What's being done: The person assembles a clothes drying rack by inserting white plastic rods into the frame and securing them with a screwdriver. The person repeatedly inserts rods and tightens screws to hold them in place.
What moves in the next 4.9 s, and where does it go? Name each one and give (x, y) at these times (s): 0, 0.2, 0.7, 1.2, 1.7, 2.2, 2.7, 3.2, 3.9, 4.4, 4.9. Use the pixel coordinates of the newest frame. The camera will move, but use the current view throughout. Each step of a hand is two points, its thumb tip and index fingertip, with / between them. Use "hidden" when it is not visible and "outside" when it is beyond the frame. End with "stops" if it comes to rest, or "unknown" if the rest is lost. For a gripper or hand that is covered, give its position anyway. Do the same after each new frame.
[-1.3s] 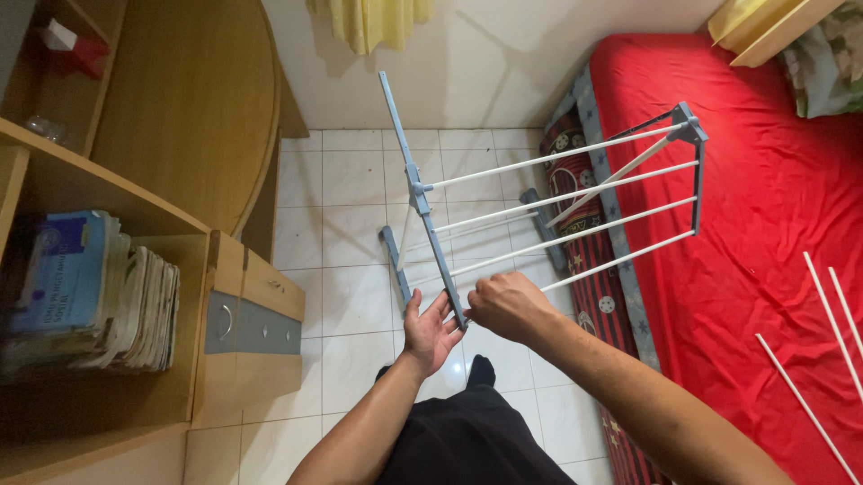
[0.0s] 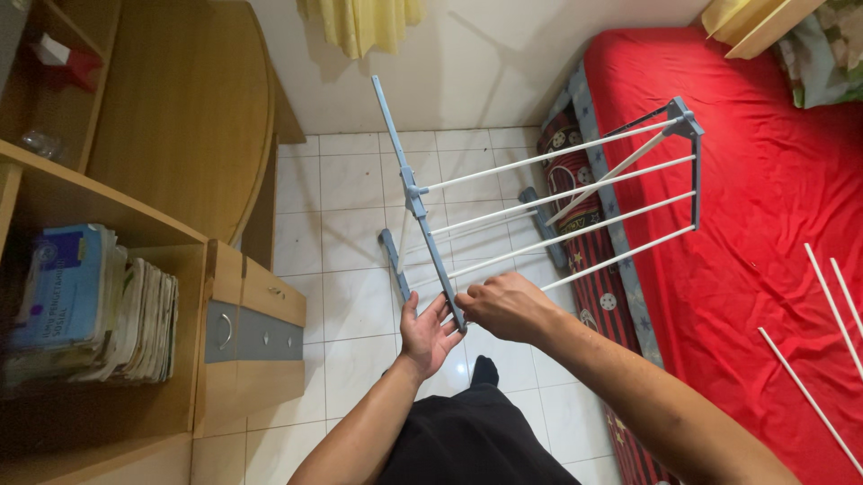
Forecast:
right hand: (470, 318)/(473, 304) (464, 318)/(474, 308) (467, 323)/(477, 310) (476, 323)/(487, 311) (475, 325)/(479, 305) (469, 318)/(491, 306) (470, 320)/(492, 309) (466, 316)/(471, 296) (482, 319)/(485, 305) stops

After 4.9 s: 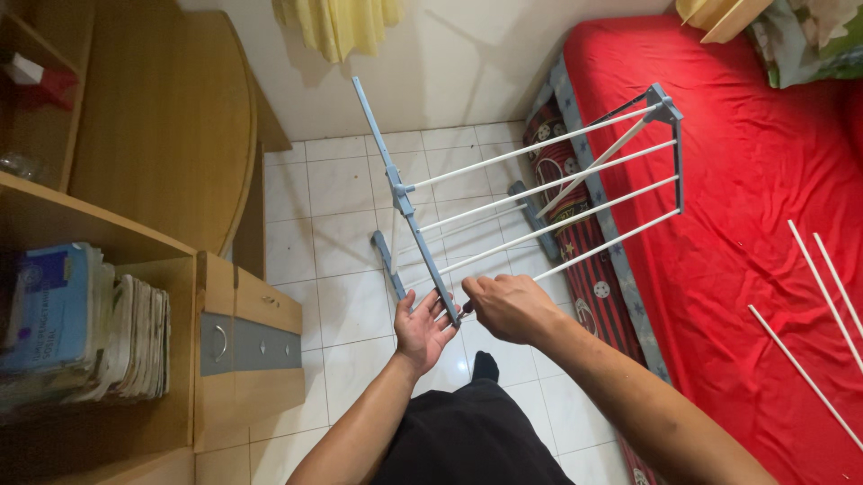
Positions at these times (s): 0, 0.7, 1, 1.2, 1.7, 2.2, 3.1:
black-handled screwdriver: (468, 307) (466, 309) (466, 312) (468, 312) (498, 310) (580, 352) (737, 398)
left hand: (410, 291)/(447, 286) (411, 292)/(445, 287) (410, 290)/(445, 286) (409, 290)/(444, 285) (409, 291)/(436, 287) (445, 327)/(447, 337) (580, 344)/(566, 354)
right hand: (474, 305)/(479, 293) (471, 312)/(478, 300) (465, 314)/(483, 310) (463, 315)/(484, 316) (502, 313)/(512, 314) (594, 363)/(588, 364) (729, 407)/(731, 407)

